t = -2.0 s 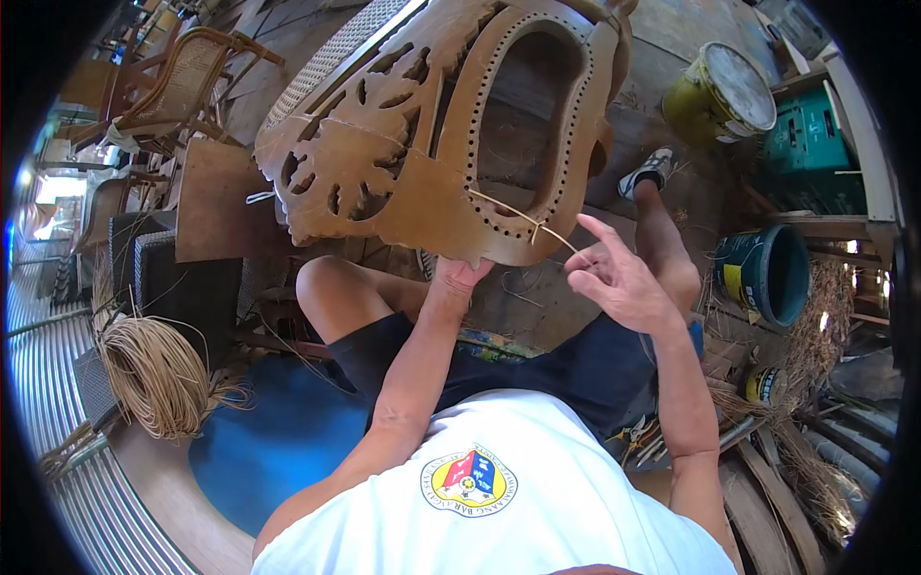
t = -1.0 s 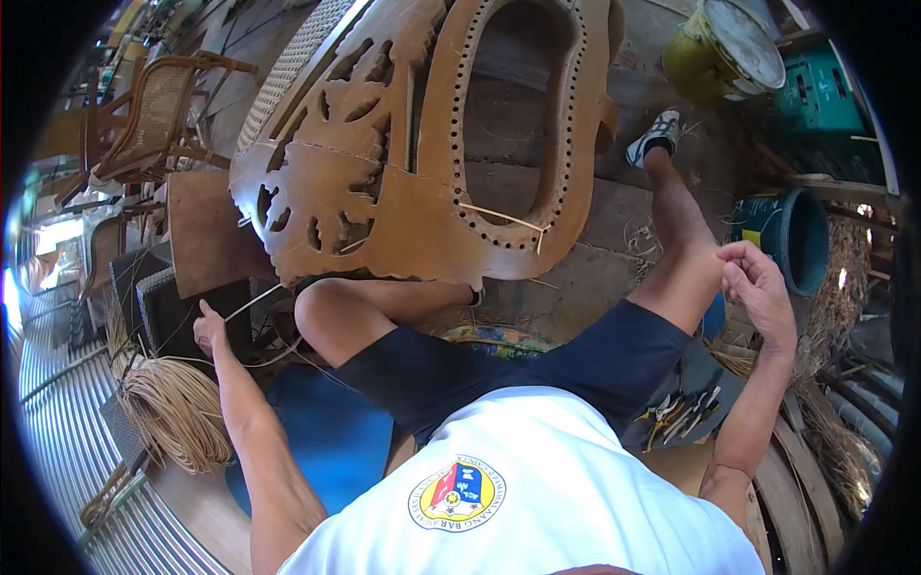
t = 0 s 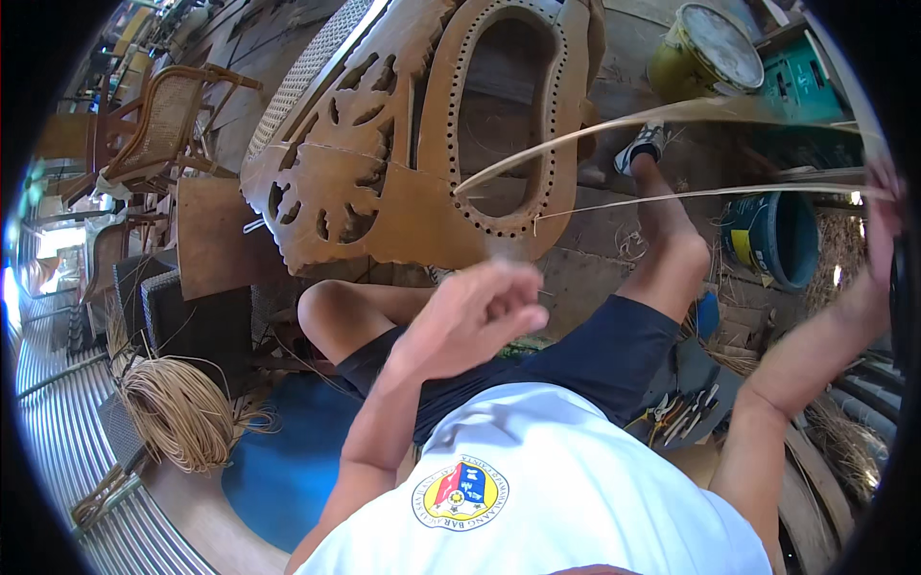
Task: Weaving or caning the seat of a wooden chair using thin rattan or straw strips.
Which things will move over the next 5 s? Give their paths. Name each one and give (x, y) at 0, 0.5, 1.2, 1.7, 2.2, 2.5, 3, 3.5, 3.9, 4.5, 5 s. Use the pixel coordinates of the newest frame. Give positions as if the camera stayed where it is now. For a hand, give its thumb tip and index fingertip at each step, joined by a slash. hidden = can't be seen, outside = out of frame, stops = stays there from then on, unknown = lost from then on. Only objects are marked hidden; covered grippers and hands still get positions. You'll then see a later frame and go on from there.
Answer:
thin rattan strip: (503, 293) (687, 281) (542, 237) (532, 231) (537, 230) (541, 228) (529, 295) (581, 279) (594, 274) (595, 271) (580, 257)
left hand: (535, 323)/(528, 297) (547, 227)/(540, 217) (430, 172)/(420, 171) (423, 179)/(417, 182) (421, 181)/(418, 182) (424, 177)/(418, 176) (508, 181)/(504, 172) (505, 302)/(508, 296) (539, 336)/(532, 319) (528, 221)/(526, 211) (410, 157)/(415, 154)

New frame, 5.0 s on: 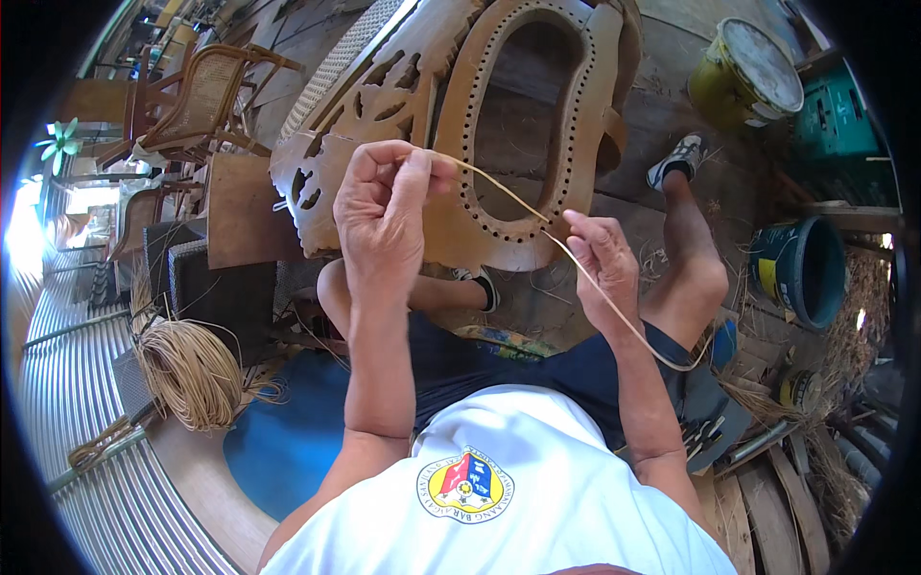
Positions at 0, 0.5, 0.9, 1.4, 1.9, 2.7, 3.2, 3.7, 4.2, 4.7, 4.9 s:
thin rattan strip: (583, 270) (574, 270) (575, 258) (595, 291) (598, 291) (521, 206) (523, 202) stops
left hand: (416, 158)/(422, 155) (438, 152)/(441, 147) (470, 202)/(460, 171) (477, 189)/(471, 172) (465, 180)/(463, 176) (481, 191)/(478, 192) (493, 194)/(481, 182) (494, 198)/(485, 183) stops
right hand: (568, 240)/(565, 217) (519, 211)/(519, 204) (542, 213)/(542, 211) (536, 228)/(533, 220) (529, 226)/(525, 213) (548, 219)/(543, 207) (568, 225)/(553, 206) (569, 214)/(551, 198) (565, 218)/(549, 201) (536, 203)/(520, 184) (519, 198)/(506, 184)

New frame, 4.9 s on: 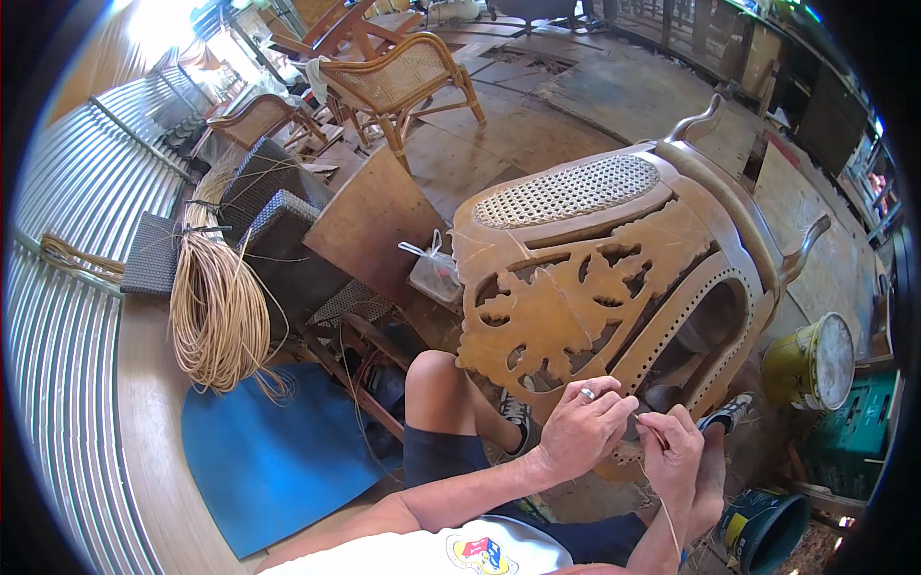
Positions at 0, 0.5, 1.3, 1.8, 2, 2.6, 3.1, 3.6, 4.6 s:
thin rattan strip: (648, 430) (643, 420) (665, 506) (662, 512) (662, 516) (651, 512) (656, 519) (659, 495) (634, 497)
left hand: (624, 418)/(633, 401) (622, 412)/(632, 379) (618, 415)/(633, 374) (556, 524)/(564, 517) (549, 466)/(558, 457) (588, 421)/(602, 401) (584, 414)/(588, 382) (569, 384)/(593, 389) (555, 374)/(573, 377)
right hand: (640, 426)/(644, 416) (631, 417)/(640, 411) (631, 417)/(632, 407) (624, 415)/(629, 406) (630, 418)/(628, 407) (628, 414)/(632, 411) (624, 422)/(630, 411) (644, 491)/(666, 456) (628, 463)/(638, 457)

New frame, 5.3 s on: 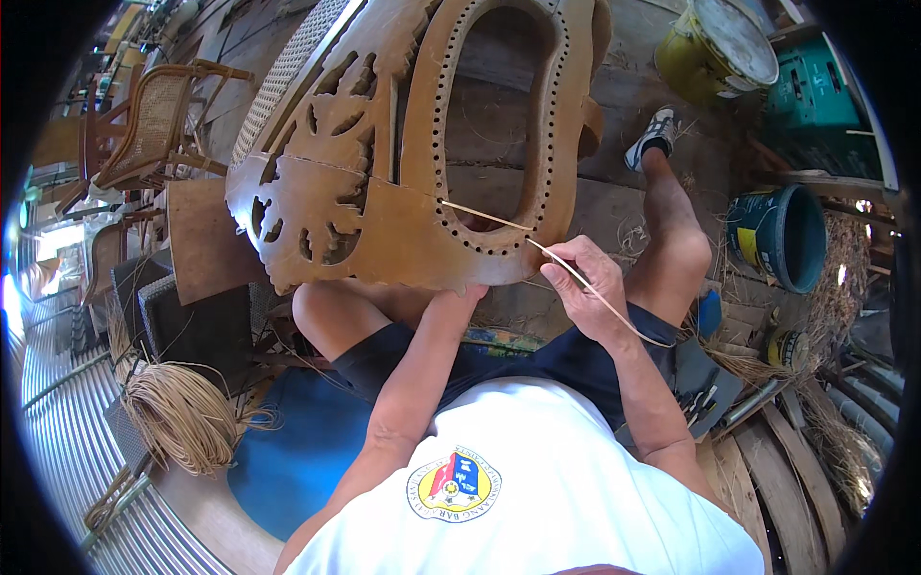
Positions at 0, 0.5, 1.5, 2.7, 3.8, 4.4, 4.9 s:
left hand: (468, 220)/(488, 208) (496, 253)/(497, 226) (464, 230)/(496, 213) (443, 222)/(477, 207) (504, 240)/(504, 210) (464, 216)/(479, 202) (419, 221)/(461, 200)
right hand: (544, 268)/(548, 255) (558, 280)/(563, 271) (564, 271)/(566, 260) (571, 274)/(573, 269) (574, 267)/(574, 263) (568, 254)/(566, 251) (568, 272)/(565, 269)

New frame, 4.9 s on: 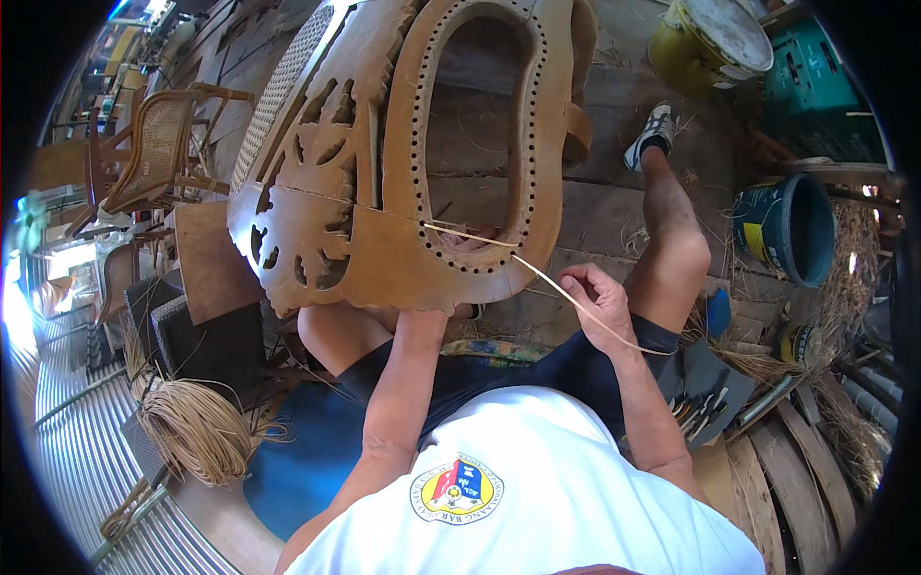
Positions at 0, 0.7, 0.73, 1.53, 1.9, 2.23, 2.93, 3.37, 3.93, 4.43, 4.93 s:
thin rattan strip: (571, 299) (566, 298) (566, 297) (564, 299) (564, 300) (566, 301) (567, 301) (565, 300) (571, 300) (582, 266) (575, 278)
left hand: (414, 238)/(454, 215) (436, 231)/(465, 219) (438, 231)/(466, 220) (437, 228)/(468, 223) (436, 232)/(468, 227) (429, 234)/(464, 223) (471, 257)/(460, 227) (460, 256)/(473, 222) (490, 266)/(482, 227) (443, 239)/(471, 216) (430, 246)/(463, 219)
right hand: (564, 282)/(561, 279) (575, 275)/(571, 275) (575, 274)/(571, 274) (573, 273)/(570, 273) (571, 273)/(568, 272) (572, 277)/(568, 277) (574, 280)/(570, 280) (574, 282)/(570, 282) (573, 280)/(569, 275) (529, 256)/(525, 235) (550, 243)/(552, 249)

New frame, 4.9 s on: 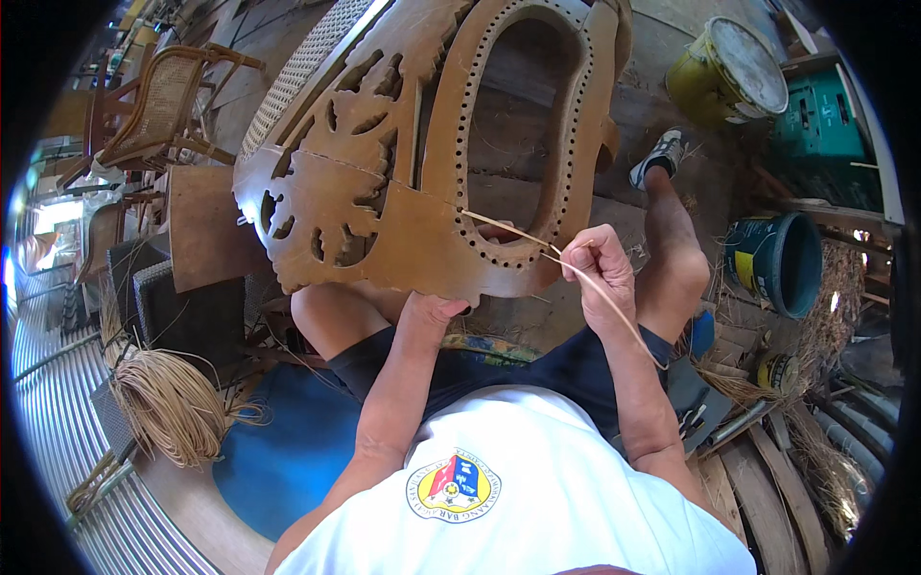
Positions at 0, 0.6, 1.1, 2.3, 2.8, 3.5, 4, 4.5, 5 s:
thin rattan strip: (590, 283) (597, 286) (586, 305) (614, 301) (617, 290) (607, 284) (610, 287) (615, 261) (610, 260)
left hand: (448, 235)/(482, 213) (519, 314)/(529, 271) (531, 278)/(523, 238) (530, 249)/(533, 236) (524, 231)/(523, 225) (540, 240)/(536, 238) (558, 223)/(550, 224) (563, 223)/(558, 202) (505, 240)/(504, 224)
right hand: (573, 247)/(574, 252) (571, 246)/(574, 249) (559, 258)/(561, 262) (542, 250)/(548, 252) (550, 227)/(546, 225) (551, 254)/(553, 235) (545, 247)/(548, 234) (560, 243)/(555, 243) (565, 244)/(555, 247)

